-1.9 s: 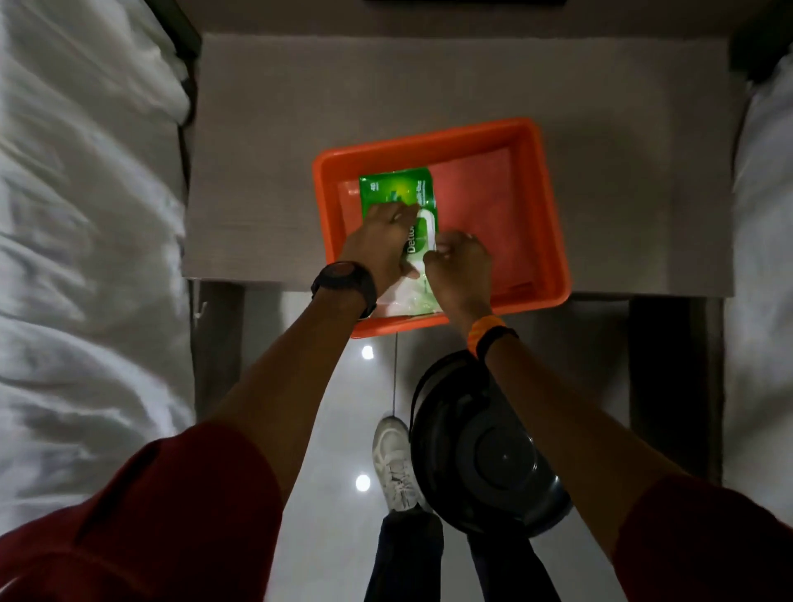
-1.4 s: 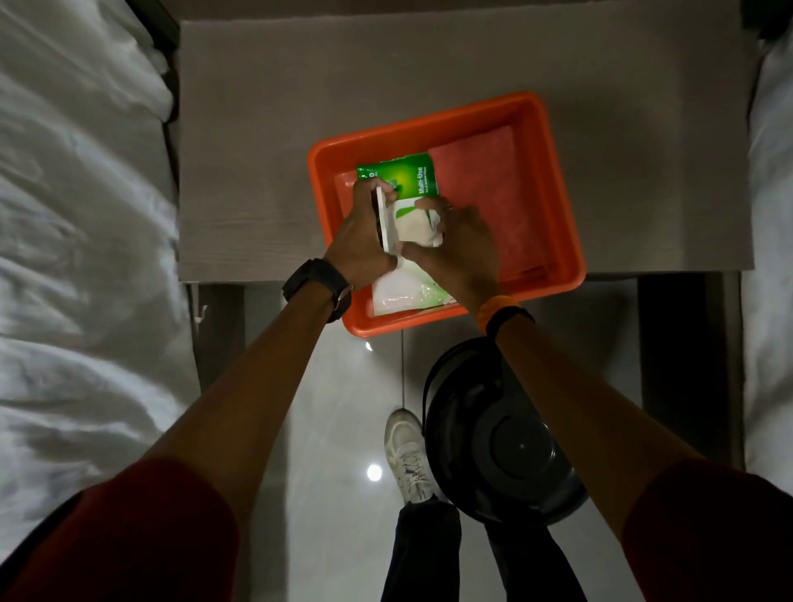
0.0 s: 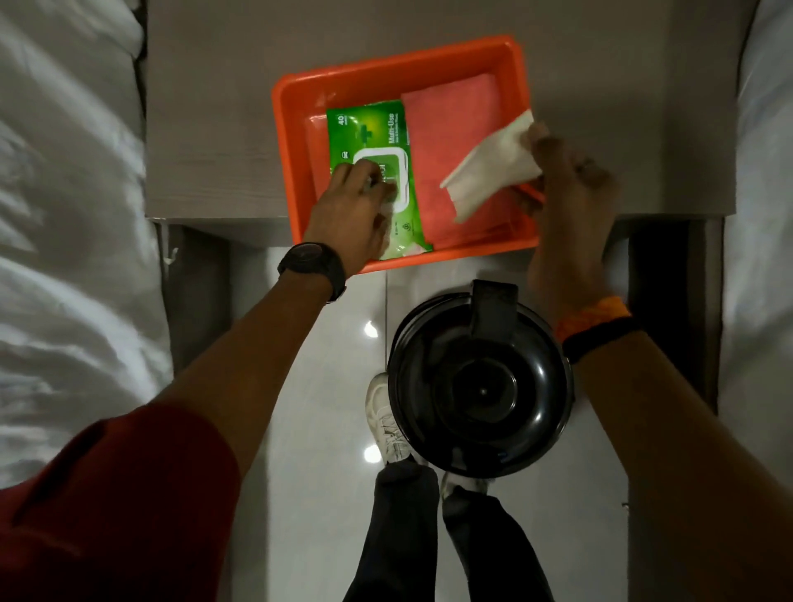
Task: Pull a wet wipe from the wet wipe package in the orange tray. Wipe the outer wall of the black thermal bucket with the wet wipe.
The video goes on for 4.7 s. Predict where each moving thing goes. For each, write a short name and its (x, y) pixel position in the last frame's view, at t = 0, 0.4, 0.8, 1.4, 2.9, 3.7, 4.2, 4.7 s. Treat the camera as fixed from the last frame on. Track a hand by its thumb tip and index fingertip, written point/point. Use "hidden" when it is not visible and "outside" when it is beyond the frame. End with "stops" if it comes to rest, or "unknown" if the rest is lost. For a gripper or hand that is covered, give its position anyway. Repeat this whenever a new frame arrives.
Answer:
white wet wipe: (491, 168) (506, 235) (539, 311) (609, 394) (514, 333) (537, 361) (552, 348) (558, 344)
black lidded bucket: (480, 384) (480, 384) (480, 384) (474, 380) (464, 391) (473, 389) (478, 380) (479, 371)
left hand: (375, 213)/(386, 190) (387, 202)/(391, 179) (535, 286)/(532, 281) (564, 417)/(572, 377) (486, 404)/(479, 383) (478, 363)/(475, 352) (476, 325)/(475, 324) (464, 297)/(459, 299)
right hand: (532, 140)/(520, 151) (524, 241)/(542, 210) (540, 303)/(542, 289) (614, 398)/(612, 387) (513, 340)/(499, 325) (550, 367)/(541, 345) (563, 358)/(550, 337) (570, 350)/(557, 333)

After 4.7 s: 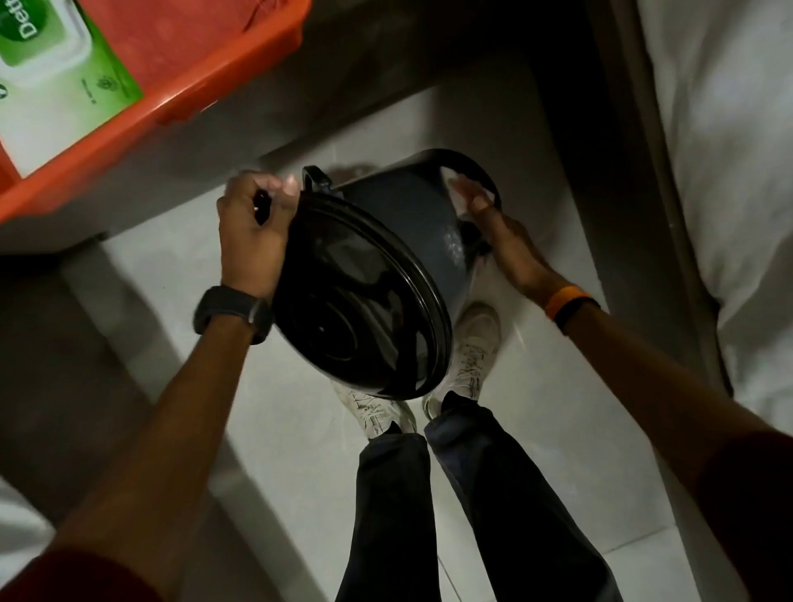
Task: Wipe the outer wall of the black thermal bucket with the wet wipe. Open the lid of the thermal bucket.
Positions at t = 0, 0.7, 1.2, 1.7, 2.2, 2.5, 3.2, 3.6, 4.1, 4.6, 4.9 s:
white wet wipe: (462, 195) (460, 190) (440, 185) (442, 189) (430, 220) (457, 219) (423, 264) (486, 217) (437, 355) (464, 366) (482, 373)
black lidded bucket: (382, 273) (376, 273) (364, 287) (370, 284) (366, 261) (357, 276) (364, 266) (366, 267) (356, 256) (397, 254) (371, 272)
left hand: (292, 181)/(292, 188) (367, 168)/(341, 227) (355, 164)/(317, 218) (354, 189)/(353, 232) (367, 143)/(337, 184) (341, 156)/(326, 197) (294, 171)/(286, 189) (291, 160)/(285, 174) (476, 280)/(455, 276) (495, 339)/(461, 237) (470, 343)/(432, 255)
right hand: (476, 194)/(459, 183) (466, 201)/(464, 178) (452, 182)/(436, 175) (449, 209)/(451, 184) (459, 246)/(442, 210) (465, 228)/(459, 218) (444, 301)/(426, 255) (481, 239)/(480, 231) (430, 340)/(430, 346) (509, 293)/(501, 289) (473, 300)/(467, 297)

